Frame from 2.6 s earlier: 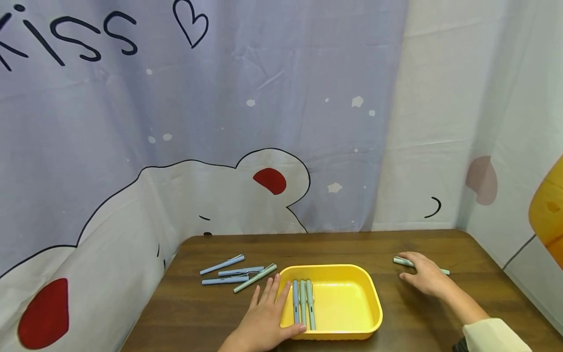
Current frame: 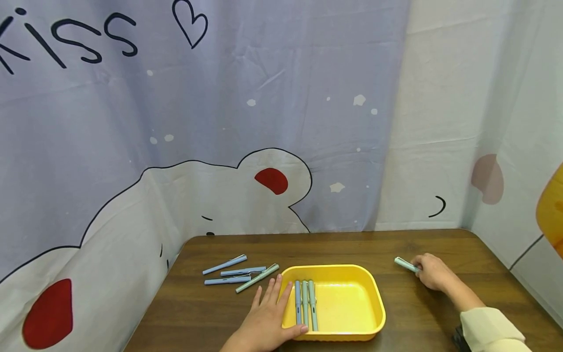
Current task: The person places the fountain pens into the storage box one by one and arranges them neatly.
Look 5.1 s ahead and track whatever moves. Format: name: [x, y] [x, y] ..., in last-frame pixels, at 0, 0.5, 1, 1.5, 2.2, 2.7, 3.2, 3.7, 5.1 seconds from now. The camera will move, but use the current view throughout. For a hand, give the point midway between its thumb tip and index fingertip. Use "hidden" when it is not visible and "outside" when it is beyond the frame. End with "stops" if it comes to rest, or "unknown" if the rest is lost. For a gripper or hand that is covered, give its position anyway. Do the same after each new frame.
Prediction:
light green fountain pen: [418, 271] [415, 271] [393, 276] [378, 278] [363, 286] [352, 291] [343, 294] [336, 297] [326, 302]
right hand: [409, 267] [400, 263] [382, 263] [369, 265] [353, 273] [342, 279] [335, 283] [327, 285] [319, 293]

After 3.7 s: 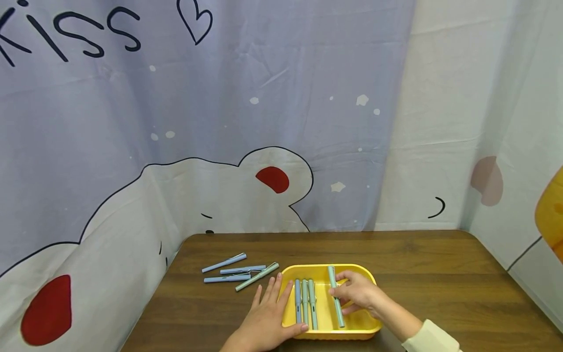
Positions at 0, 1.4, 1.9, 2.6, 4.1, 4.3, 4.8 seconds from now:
light green fountain pen: [336, 296] [326, 301] [324, 302] stops
right hand: [328, 284] [319, 292] [317, 295] [316, 298] [331, 298] [338, 299] [351, 299]

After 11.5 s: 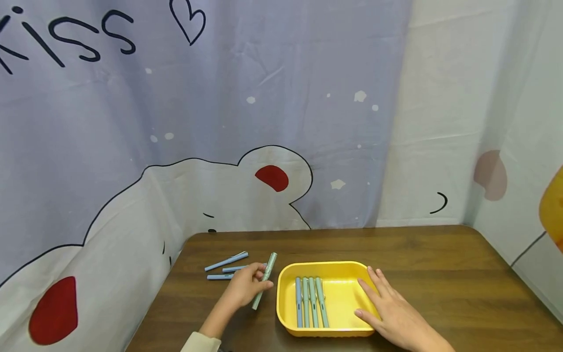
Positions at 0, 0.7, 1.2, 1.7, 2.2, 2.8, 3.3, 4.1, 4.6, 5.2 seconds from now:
light green fountain pen: [265, 281] [278, 282] [288, 280] [289, 280] [300, 284] [311, 289] [322, 290] [337, 295] [342, 297] [348, 298]
left hand: [268, 274] [282, 275] [291, 272] [294, 270] [302, 278] [315, 277] [323, 281] [338, 286] [343, 288] [348, 293]

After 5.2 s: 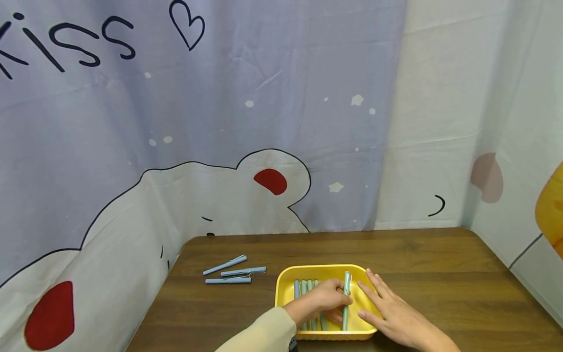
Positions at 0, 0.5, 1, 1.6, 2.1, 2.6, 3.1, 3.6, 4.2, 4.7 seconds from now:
left hand: [347, 295] [350, 300] [355, 305] [353, 305] [345, 289] [317, 282] [284, 277] [257, 274] [236, 274] [232, 279]

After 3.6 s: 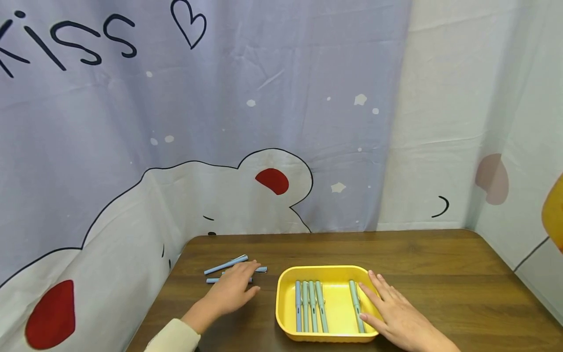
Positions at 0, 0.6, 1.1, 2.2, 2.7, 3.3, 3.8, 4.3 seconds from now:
light blue fountain pen: [229, 281] [229, 281] [229, 281] [231, 285] [229, 281] [244, 285] [254, 286] [266, 285]
left hand: [258, 274] [237, 274] [232, 279] [231, 283] [230, 279] [246, 276] [255, 272] [267, 273]

